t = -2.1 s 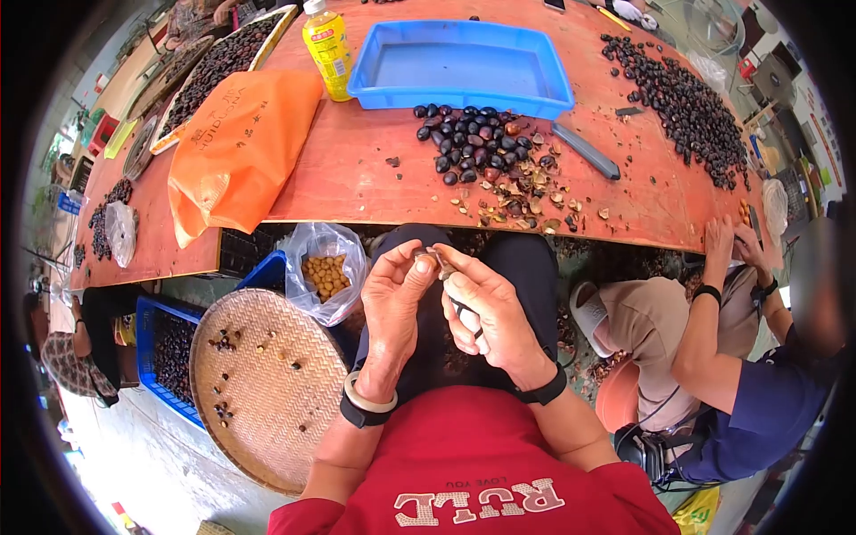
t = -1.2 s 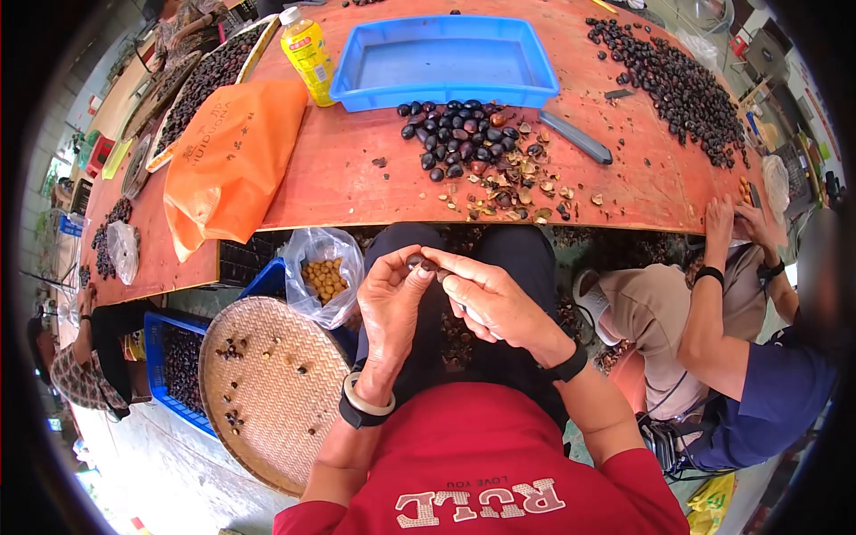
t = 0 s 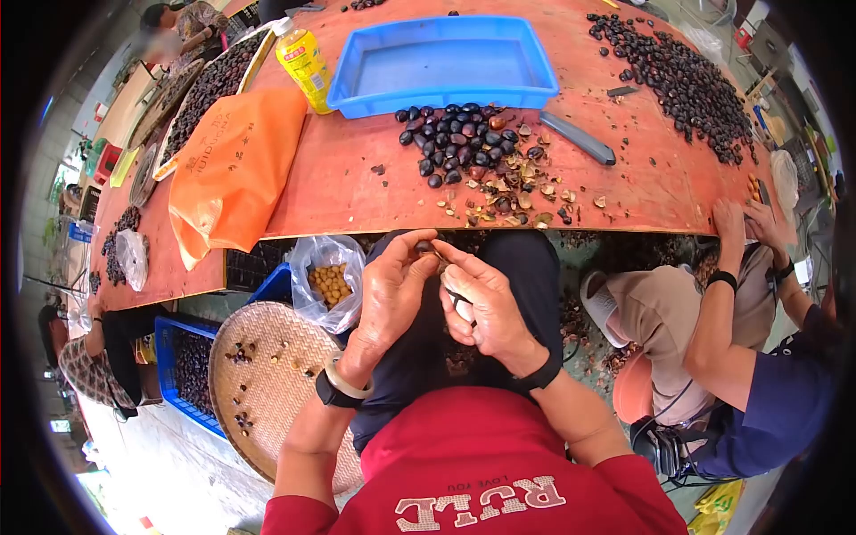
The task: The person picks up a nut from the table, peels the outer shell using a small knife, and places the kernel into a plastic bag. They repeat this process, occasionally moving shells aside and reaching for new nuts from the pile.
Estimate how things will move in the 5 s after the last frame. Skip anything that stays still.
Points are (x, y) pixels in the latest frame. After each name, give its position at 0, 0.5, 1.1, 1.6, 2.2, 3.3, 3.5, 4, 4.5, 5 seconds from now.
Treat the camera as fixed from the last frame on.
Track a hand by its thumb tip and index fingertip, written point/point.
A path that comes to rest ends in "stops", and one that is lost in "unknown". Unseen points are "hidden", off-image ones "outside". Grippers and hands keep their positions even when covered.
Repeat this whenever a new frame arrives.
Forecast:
small white-handled knife: (457, 294) (486, 278) (479, 293) (471, 292) (474, 264) (464, 294) (464, 296) (459, 304) (449, 313) (446, 311)
dark nut with yellow kernel: (427, 251) (427, 249) (344, 243) hidden hidden hidden hidden hidden hidden hidden
dark round nut: (425, 167) (425, 167) (425, 167) (425, 170) (448, 225) (436, 262) (436, 267) (429, 267) (423, 261) (415, 260)
left hand: (429, 259)/(431, 235) (431, 258)/(437, 230) (358, 231)/(351, 211) (423, 178)/(419, 164) (448, 243)/(442, 212) (437, 275)/(435, 250) (440, 282)/(432, 255) (429, 275)/(422, 256) (428, 276)/(416, 255) (417, 274)/(408, 251)
right hand: (458, 267)/(437, 244) (486, 259)/(460, 236) (483, 296)/(466, 271) (478, 296)/(462, 277) (472, 251)/(461, 219) (461, 293)/(452, 255) (462, 295)/(451, 259) (456, 297)/(448, 260) (444, 290)/(437, 254) (440, 285)/(431, 253)

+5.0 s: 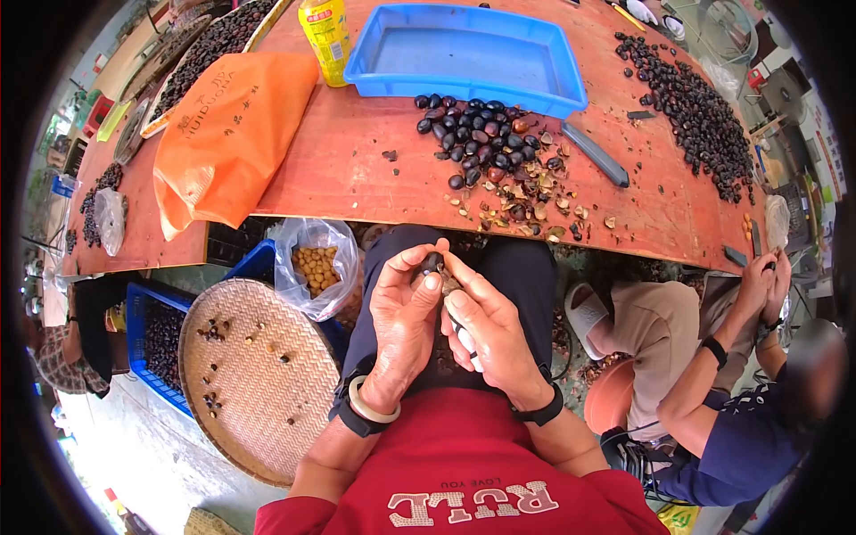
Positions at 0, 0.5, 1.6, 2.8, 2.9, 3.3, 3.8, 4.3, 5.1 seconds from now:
small white-handled knife: (460, 321) (451, 319) (451, 278) (458, 232) (460, 233) (456, 232) (467, 229) hidden hidden
dark round nut: (432, 263) (424, 261) (417, 228) (429, 204) (431, 206) (429, 207) (443, 214) (484, 233) (453, 213)
left hand: (435, 279)/(424, 251) (426, 275)/(422, 248) (409, 231)/(416, 211) (421, 207)/(427, 196) (428, 213)/(428, 199) (433, 212)/(430, 200) (442, 222)/(441, 205) (481, 243)/(474, 223) (454, 222)/(444, 197)
right hand: (459, 294)/(448, 256) (447, 297)/(441, 256) (452, 253)/(437, 225) (462, 236)/(445, 201) (463, 236)/(446, 201) (456, 239)/(444, 202) (473, 236)/(457, 208) (514, 261)/(501, 221) (471, 242)/(470, 196)

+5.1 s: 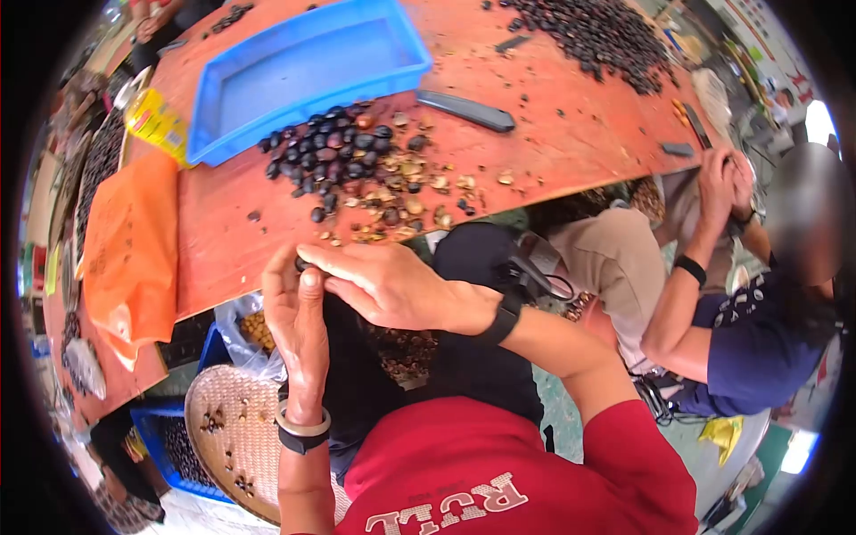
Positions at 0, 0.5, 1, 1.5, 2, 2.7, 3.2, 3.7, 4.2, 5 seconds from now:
small white-handled knife: hidden hidden hidden (357, 319) (387, 288) (392, 292) (375, 302) (355, 315) (294, 388) (353, 374)
dark round nut: (304, 265) (314, 265) (311, 268) (310, 282) (321, 273) (338, 259) (323, 275) (306, 294) (317, 299) (335, 306)
left hand: (310, 272)/(297, 247) (521, 299)/(467, 230) (513, 337)/(483, 261) (511, 384)/(517, 305) (344, 251)/(336, 221) (232, 205)/(254, 189) (215, 258)/(212, 249) (334, 182)/(325, 178) (363, 202)/(357, 199) (289, 180)/(288, 167)
right hand: (334, 285)/(306, 244) (340, 298)/(325, 272) (322, 284)/(310, 249) (335, 285)/(319, 277) (355, 252)/(342, 247) (365, 267)/(348, 244) unknown

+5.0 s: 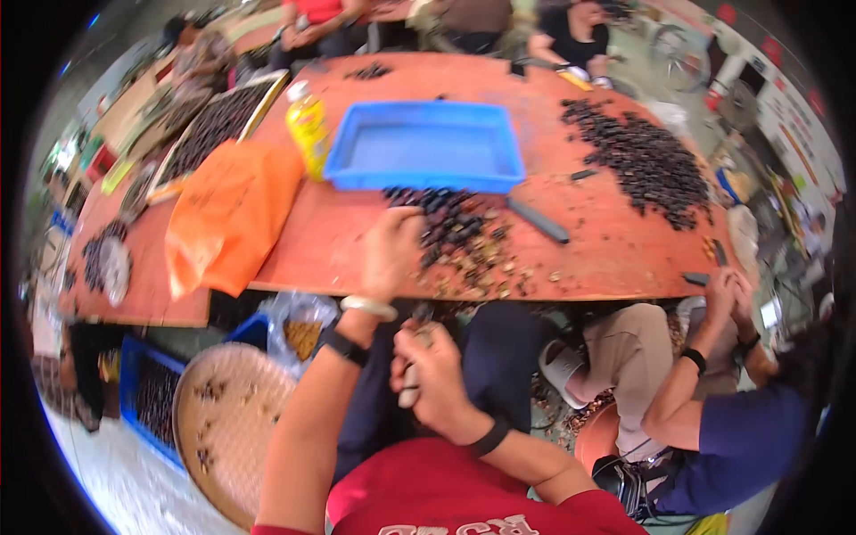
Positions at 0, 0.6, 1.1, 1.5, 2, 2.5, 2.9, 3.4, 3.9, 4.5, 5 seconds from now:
small white-handled knife: (413, 368) (375, 383) (372, 384) (358, 393) (387, 375) (477, 298) (468, 303) (451, 290) (452, 293) (448, 297) (441, 295)
dark round nut: hidden hidden hidden hidden hidden hidden hidden hidden (412, 242) (411, 267) (416, 273)
left hand: (417, 221)/(417, 212) (364, 205)/(368, 202) (393, 217)/(390, 215) (382, 231)/(378, 225) (346, 234)/(348, 234) (398, 245)/(401, 239) (415, 256)/(413, 246) (417, 240)/(419, 224) (415, 250)/(411, 235) (411, 272)/(408, 256) (415, 282)/(412, 266)
right hand: (402, 335)/(405, 328) (350, 351)/(347, 332) (358, 337)/(356, 315) (336, 340)/(341, 329) (349, 353)/(357, 324) (458, 268)/(458, 245) (460, 273)/(451, 260) (450, 288)/(441, 273) (451, 286)/(440, 273) (446, 290)/(433, 265) (438, 295)/(428, 269)

